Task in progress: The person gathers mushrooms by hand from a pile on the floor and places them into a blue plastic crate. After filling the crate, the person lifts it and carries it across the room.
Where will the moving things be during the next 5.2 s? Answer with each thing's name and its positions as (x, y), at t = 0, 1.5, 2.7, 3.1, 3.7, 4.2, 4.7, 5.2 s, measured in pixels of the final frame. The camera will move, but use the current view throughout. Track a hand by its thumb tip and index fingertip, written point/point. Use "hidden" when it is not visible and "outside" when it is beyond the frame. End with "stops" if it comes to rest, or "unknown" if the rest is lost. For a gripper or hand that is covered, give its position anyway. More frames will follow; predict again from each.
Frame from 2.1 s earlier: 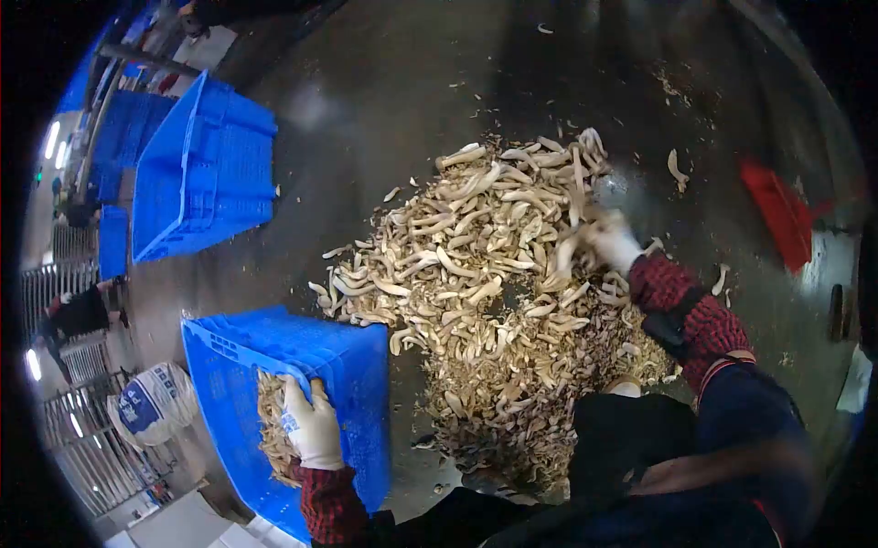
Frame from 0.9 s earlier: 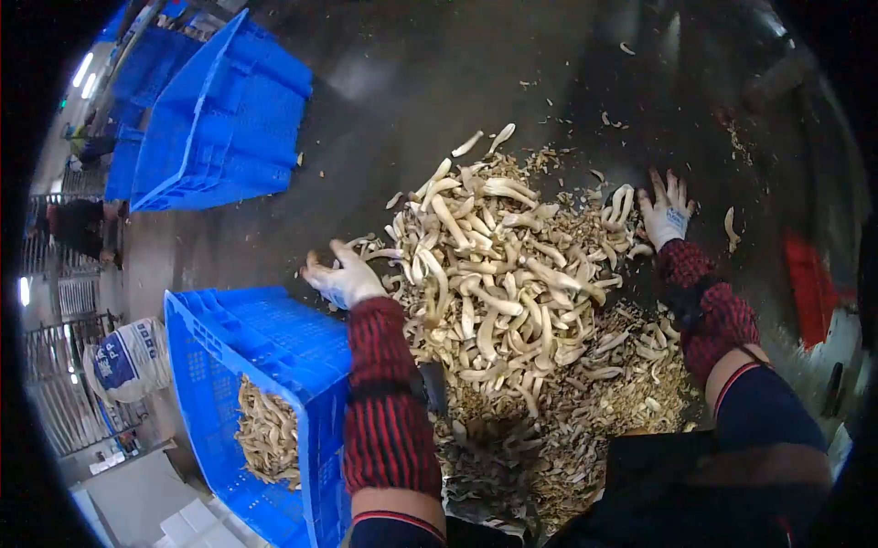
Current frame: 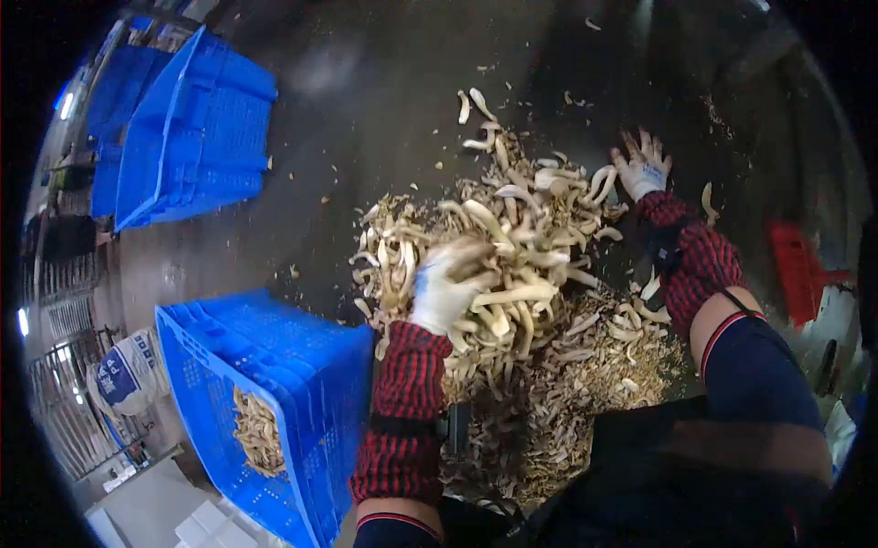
handful of mushrooms: (514, 274) (190, 513) hidden hidden hidden hidden hidden hidden
handful of mushrooms: hidden hidden (405, 226) (414, 269) (148, 520) hidden hidden hidden
handful of mushrooms: hidden hidden hidden hidden hidden (452, 114) (365, 262) (374, 296)
left hand: (480, 270)/(470, 238) (228, 513)/(188, 498) (286, 323)/(270, 296) (273, 325)/(266, 303) (283, 333)/(271, 302) (286, 331)/(273, 308) (278, 324)/(267, 301) (275, 331)/(270, 309)
right hand: (615, 153)/(626, 133) (242, 547)/(186, 521) (424, 291)/(409, 253) (441, 269)/(411, 250) (190, 506)/(143, 492) (443, 107)/(464, 81) (382, 307)/(360, 274) (376, 319)/(354, 285)

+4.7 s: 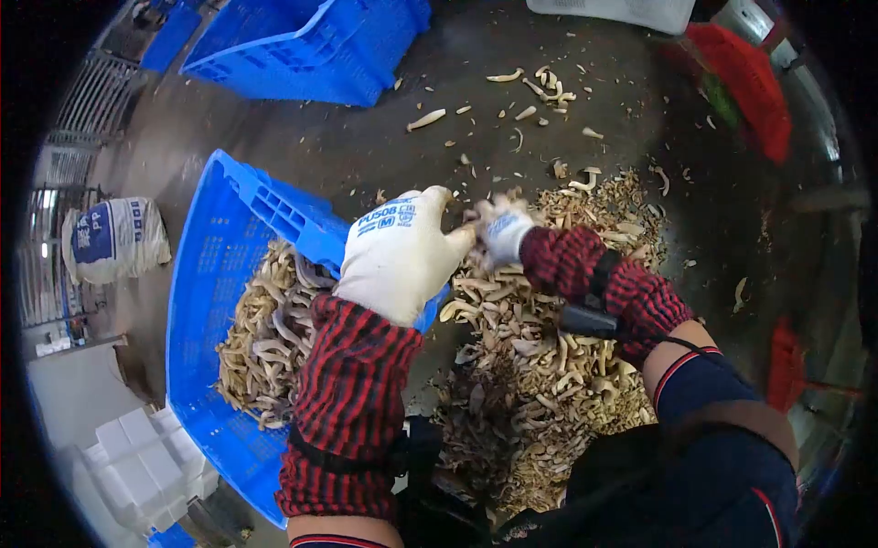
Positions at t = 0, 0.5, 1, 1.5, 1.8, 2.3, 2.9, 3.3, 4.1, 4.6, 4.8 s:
handful of mushrooms: (487, 219) (544, 250) (220, 434) hidden hidden hidden hidden hidden hidden hidden hidden
handful of mushrooms: hidden hidden hidden hidden (448, 291) (512, 286) (199, 460) hidden hidden hidden hidden
handful of mushrooms: hidden hidden hidden hidden hidden hidden hidden hidden (606, 358) (611, 375) (613, 351)
left hand: (463, 229)/(437, 201) (465, 233)/(442, 210) (463, 248)/(445, 220) (468, 242)/(442, 217) (470, 237)/(443, 214) (471, 238)/(447, 210) (470, 269)/(468, 229) (454, 219)/(434, 199) (590, 395)/(592, 340) (591, 405)/(607, 350) (584, 376)/(598, 330)
right hand: (488, 268)/(473, 229) (533, 272)/(524, 232) (270, 356)/(172, 281) (501, 254)/(496, 234) (444, 320)/(449, 277) (523, 295)/(514, 285) (263, 483)/(176, 391) (584, 343)/(574, 302) (622, 374)/(636, 328) (618, 406)/(626, 356) (617, 376)/(618, 334)

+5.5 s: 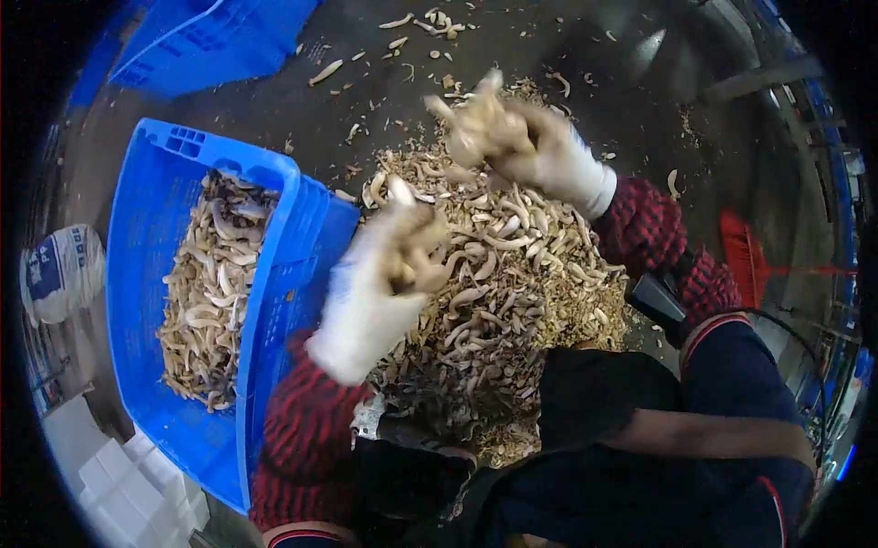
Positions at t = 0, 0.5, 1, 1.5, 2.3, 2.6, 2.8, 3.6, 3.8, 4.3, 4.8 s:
handful of mushrooms: (477, 126) (164, 330) hidden hidden hidden hidden hidden hidden hidden hidden hidden
handful of mushrooms: hidden hidden hidden (678, 189) (582, 266) (547, 240) (450, 191) hidden hidden hidden hidden
handful of mushrooms: hidden hidden hidden hidden hidden hidden hidden hidden hidden (584, 221) (529, 218)
handful of mushrooms: hidden hidden hidden hidden hidden hidden hidden hidden hidden (459, 213) (423, 218)
left hand: (426, 276)/(420, 204) (137, 384)/(117, 363) (485, 315)/(480, 284) (511, 231)/(512, 222) (587, 294)/(563, 240) (548, 280)/(514, 209) (447, 284)/(379, 152) (480, 296)/(469, 271) (500, 291)/(492, 270) (478, 244)/(471, 220) (423, 238)/(421, 216)
right hand: (496, 166)/(486, 110) (205, 232)/(165, 165) (554, 280)/(540, 269) (669, 182)/(673, 180) (586, 263)/(576, 253) (559, 248)/(543, 220) (499, 220)/(438, 144) (536, 217)/(538, 201) (545, 229)/(543, 214) (593, 238)/(593, 228) (537, 234)/(532, 211)

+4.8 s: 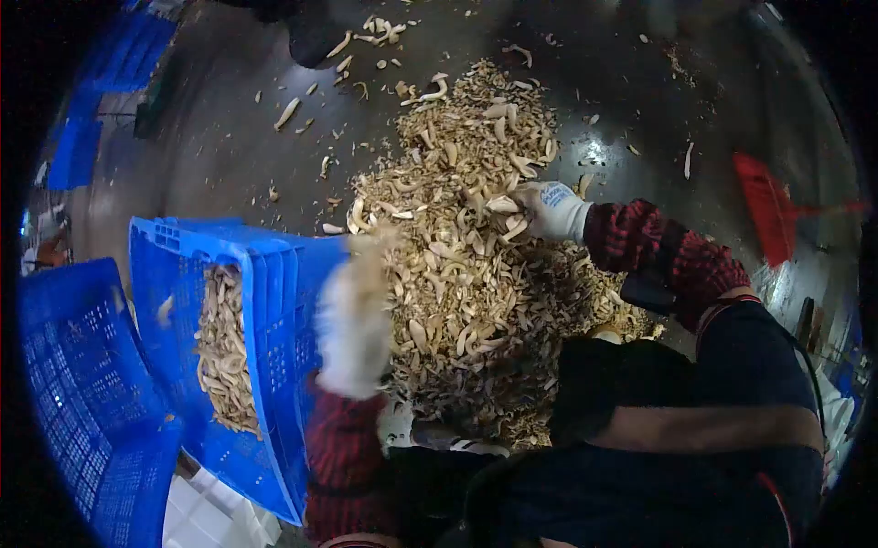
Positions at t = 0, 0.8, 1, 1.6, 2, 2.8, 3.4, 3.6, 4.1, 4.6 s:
blue plastic crate: (236, 349) (233, 340) (239, 333) (238, 336) (233, 347) (215, 341) (227, 327) (231, 329) (226, 332) (222, 335)
handful of mushrooms: hidden hidden (422, 273) (412, 325) (374, 297) hidden hidden hidden hidden hidden
left hand: (373, 281)/(370, 258) (239, 329)/(243, 313) (262, 328)/(273, 329) (263, 328)/(268, 326) (256, 329)/(263, 325) (242, 261)/(251, 275) (262, 274)/(266, 269) (261, 267)/(263, 263) (266, 261)/(274, 260) (262, 261)/(268, 265)
right hand: (522, 227)/(513, 204) (227, 262)/(198, 240) (447, 284)/(428, 282) (436, 322)/(423, 314) (404, 300)/(356, 291) (367, 250)/(341, 227) (451, 90)/(449, 74) (506, 114)/(504, 95) (411, 85)/(415, 71) (384, 133)/(378, 126)

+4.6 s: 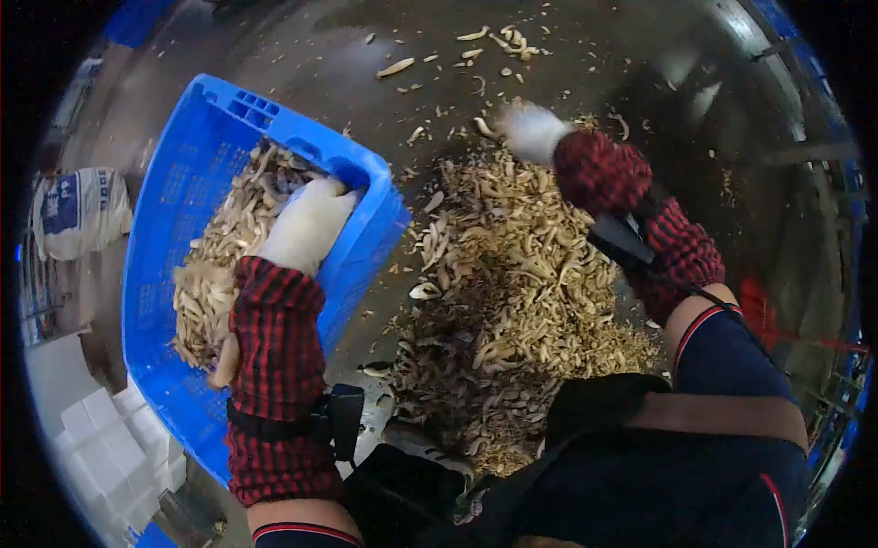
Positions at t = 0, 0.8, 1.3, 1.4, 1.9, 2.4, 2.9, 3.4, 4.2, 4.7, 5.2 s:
handful of mushrooms: hidden (487, 188) (227, 220) (207, 307) hidden hidden hidden hidden hidden hidden hidden
handful of mushrooms: hidden hidden hidden hidden hidden (558, 280) (550, 234) (595, 222) (562, 272) (542, 324) (537, 212)
left hand: (360, 192)/(352, 200) (357, 198)/(353, 200) (346, 187)/(366, 170) (362, 209)/(367, 204) (370, 193)/(364, 201) (371, 197)/(369, 204) (371, 198)/(374, 204) (363, 194)/(365, 204) (359, 196)/(364, 204) (356, 198)/(358, 197) (365, 178)/(354, 186)
right hand: (509, 136)/(501, 127) (490, 196)/(499, 180) (281, 188)/(256, 108) (322, 108)/(317, 75) (504, 209)/(505, 198) (568, 300)/(557, 278) (558, 254)/(547, 232) (593, 241)/(597, 205) (573, 285)/(567, 263) (568, 345)/(534, 320) (532, 237)/(507, 222)

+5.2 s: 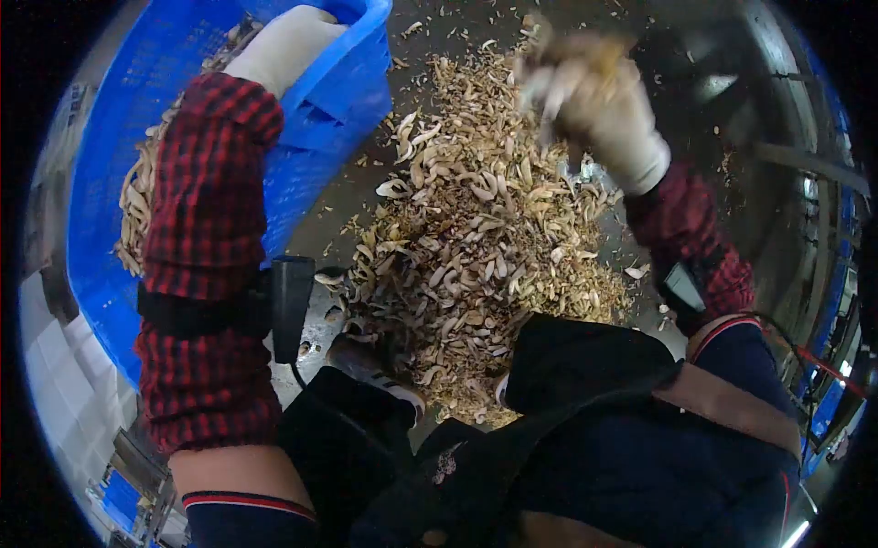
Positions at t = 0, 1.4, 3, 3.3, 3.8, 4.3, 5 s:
blue plastic crate: (199, 151) (211, 156) (211, 156) (211, 156) (211, 156) (192, 150) (199, 176)
handful of mushrooms: hidden (436, 313) (42, 262) hidden hidden hidden hidden
left hand: (355, 31)/(339, 45) (439, 332)/(436, 298) (87, 290)/(61, 247) (254, 356)/(219, 317) (374, 309)/(368, 297) (228, 174)/(200, 149) (320, 122)/(300, 113)
right hand: (553, 100)/(524, 81) (552, 311)/(537, 292) unknown

